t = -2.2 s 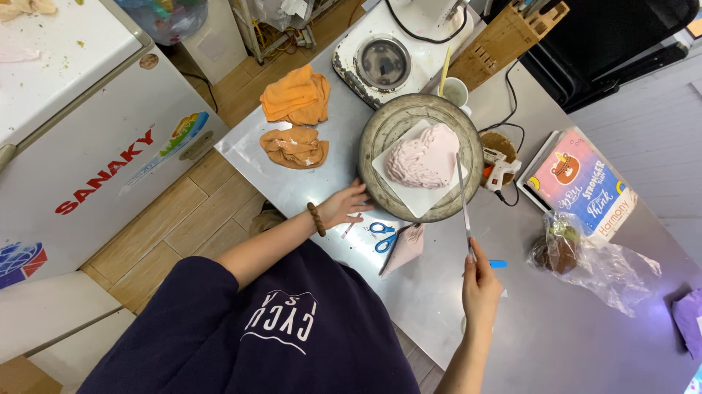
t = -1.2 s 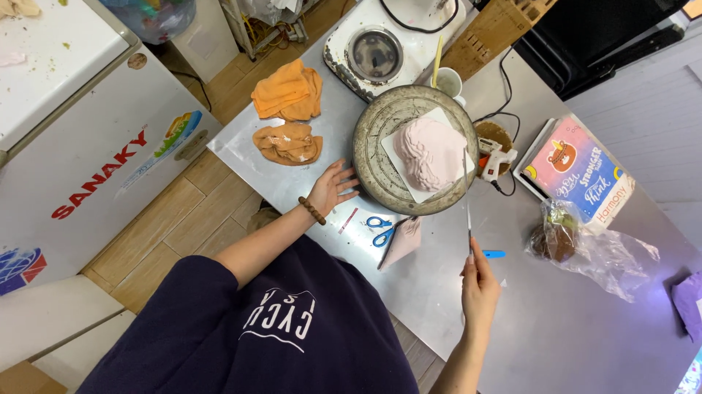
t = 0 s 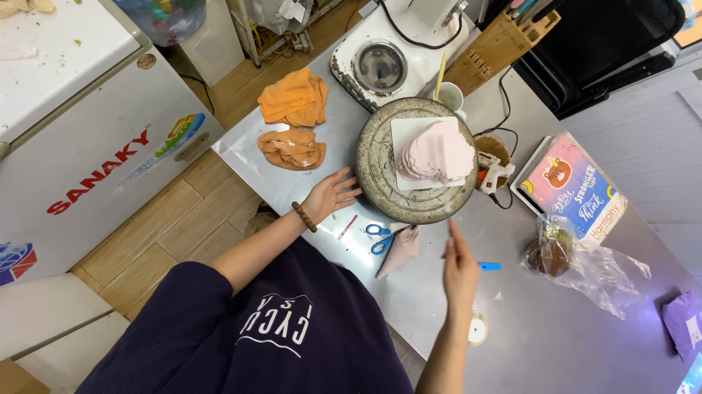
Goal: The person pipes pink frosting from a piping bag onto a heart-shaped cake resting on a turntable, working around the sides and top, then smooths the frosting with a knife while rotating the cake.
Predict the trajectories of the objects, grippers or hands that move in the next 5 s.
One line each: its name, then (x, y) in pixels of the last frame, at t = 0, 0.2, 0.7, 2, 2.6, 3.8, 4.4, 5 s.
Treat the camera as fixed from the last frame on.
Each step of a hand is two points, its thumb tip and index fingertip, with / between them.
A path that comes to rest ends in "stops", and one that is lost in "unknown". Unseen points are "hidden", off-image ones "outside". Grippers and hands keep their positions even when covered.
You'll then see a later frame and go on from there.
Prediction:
pink heart-shaped cake on white board: (437, 152) (436, 147) (433, 148) (414, 151) (415, 154) (426, 144) (419, 153) (428, 156)
long wooden-handled frosting knife: (449, 206) (467, 204) (455, 210) (451, 205) (450, 214) (446, 208) (422, 211) (440, 210)
left hand: (336, 172)/(347, 167) (332, 170)/(345, 166) (342, 179)/(360, 188) (332, 168)/(350, 171) (346, 170)/(363, 181) (321, 148)/(352, 162) (332, 166)/(371, 183) (331, 169)/(370, 188)
right hand: (449, 241)/(455, 223) (466, 238)/(472, 222) (455, 245)/(461, 228) (450, 237)/(455, 219) (451, 250)/(457, 232) (447, 242)/(452, 225) (429, 247)/(432, 230) (446, 245)/(446, 228)

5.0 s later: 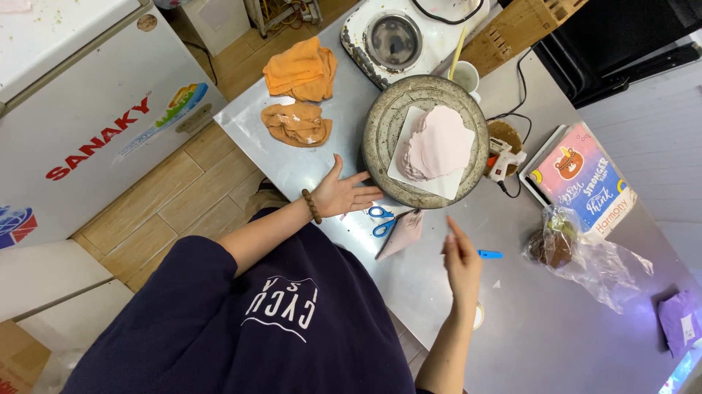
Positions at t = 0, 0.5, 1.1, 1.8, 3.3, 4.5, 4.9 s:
long wooden-handled frosting knife: (445, 201) (435, 191) (468, 180) (476, 146) (461, 112) (461, 126) (463, 106)
left hand: (335, 153)/(374, 174) (342, 161)/(380, 186) (348, 169)/(384, 192) (354, 161)/(389, 179) (345, 158)/(375, 170) (348, 171)/(380, 185) (353, 176)/(381, 188)
right hand: (448, 237)/(450, 220) (441, 224)/(443, 206) (485, 234)/(481, 203) (474, 150)/(474, 158) (463, 120)/(461, 126) (461, 136)/(462, 136) (459, 109)/(469, 120)

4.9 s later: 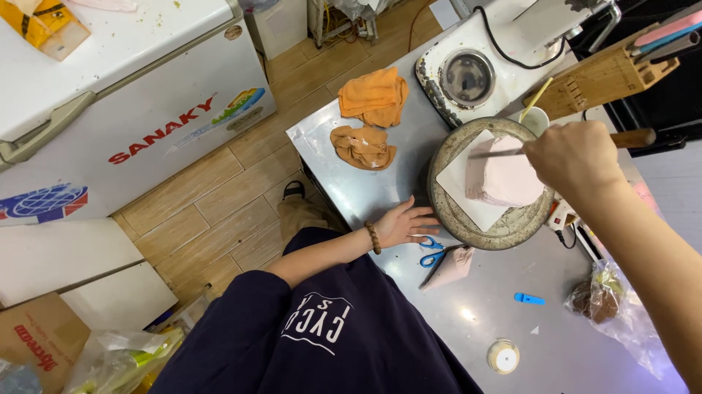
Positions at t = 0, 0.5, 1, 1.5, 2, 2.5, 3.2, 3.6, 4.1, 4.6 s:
pink heart-shaped cake on white board: (503, 171) (505, 171) (506, 169) (507, 168) (508, 168) (513, 174) (516, 173) (516, 173) (522, 180) (518, 185)
long wooden-handled frosting knife: (551, 148) (551, 157) (556, 171) (554, 158) (554, 166) (564, 166) (562, 182) stops
left hand: (411, 196)/(434, 211) (411, 195)/(434, 209) (404, 190)/(429, 200) (405, 190)/(429, 199) (401, 181)/(425, 187) (404, 185)/(428, 195) (401, 178)/(425, 185) (405, 181)/(427, 189) (395, 172)/(422, 180) (393, 172)/(425, 186)
right hand: (545, 151)/(554, 163) (547, 159)/(547, 170) (556, 178)/(545, 176) (556, 169)/(548, 166) (553, 173)/(548, 175) (558, 168)/(549, 175) (564, 189)/(561, 196) (561, 184)/(559, 195) (562, 185)/(561, 197) (565, 189)/(559, 196)

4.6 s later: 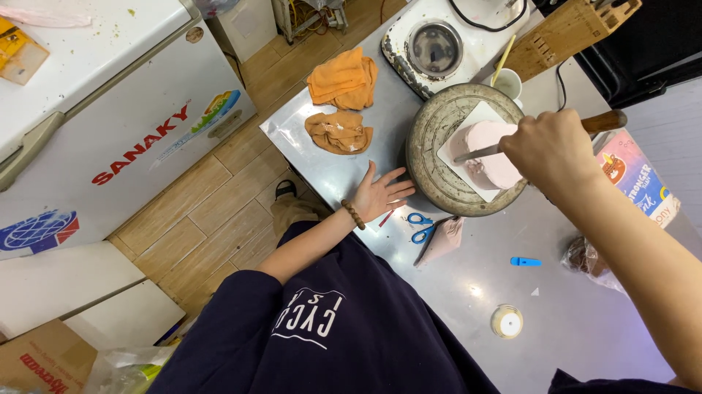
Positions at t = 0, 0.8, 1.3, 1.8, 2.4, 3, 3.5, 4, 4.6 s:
long wooden-handled frosting knife: (531, 140) (539, 155) (541, 152) (548, 155) (546, 154) (542, 148) (540, 161) (534, 154) (523, 161)
left hand: (368, 160)/(404, 169) (369, 159)/(405, 169) (369, 160)/(405, 170) (366, 159)/(403, 169) (367, 160)/(404, 171) (367, 159)/(403, 170) (365, 159)/(402, 168) (367, 159)/(399, 167) (365, 160)/(393, 159)
right hand: (533, 151)/(528, 158) (543, 162)/(544, 169) (544, 156)/(542, 164) (550, 160)/(544, 164) (543, 155)/(543, 162) (550, 165)/(546, 165) (544, 166)/(545, 178) (534, 161)/(531, 167) (523, 168)/(521, 175)

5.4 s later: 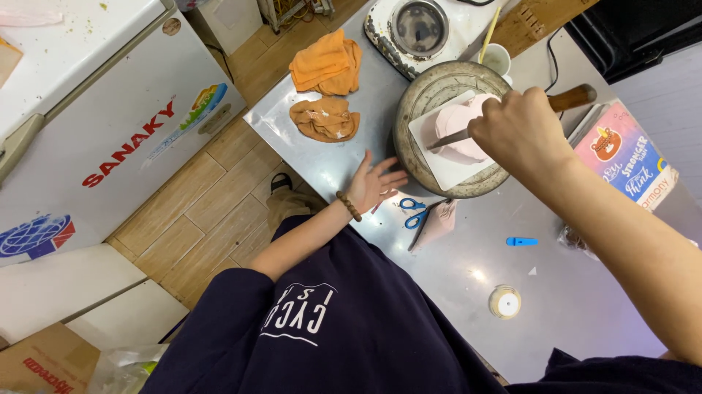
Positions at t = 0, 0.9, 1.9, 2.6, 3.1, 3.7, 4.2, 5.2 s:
pink heart-shaped cake on white board: (461, 130) (459, 115) (471, 116) (471, 116) (473, 113) (473, 125) stops
long wooden-handled frosting knife: (502, 124) (504, 113) (520, 93) (519, 107) (519, 106) (515, 111) (521, 112) (524, 114)
left hand: (367, 151)/(398, 161) (364, 154)/(395, 161) (371, 141)/(395, 140) (376, 137)/(390, 148) (378, 146)/(395, 153) (375, 147)/(388, 150) (374, 145)/(393, 153) (370, 141)/(393, 151)
right hand: (500, 133)/(500, 137) (501, 119)/(502, 125) (513, 100)/(507, 100) (520, 112)/(518, 120) (517, 114)/(516, 121) (516, 119)/(514, 127) (523, 125)/(520, 129) (527, 135)/(522, 134)

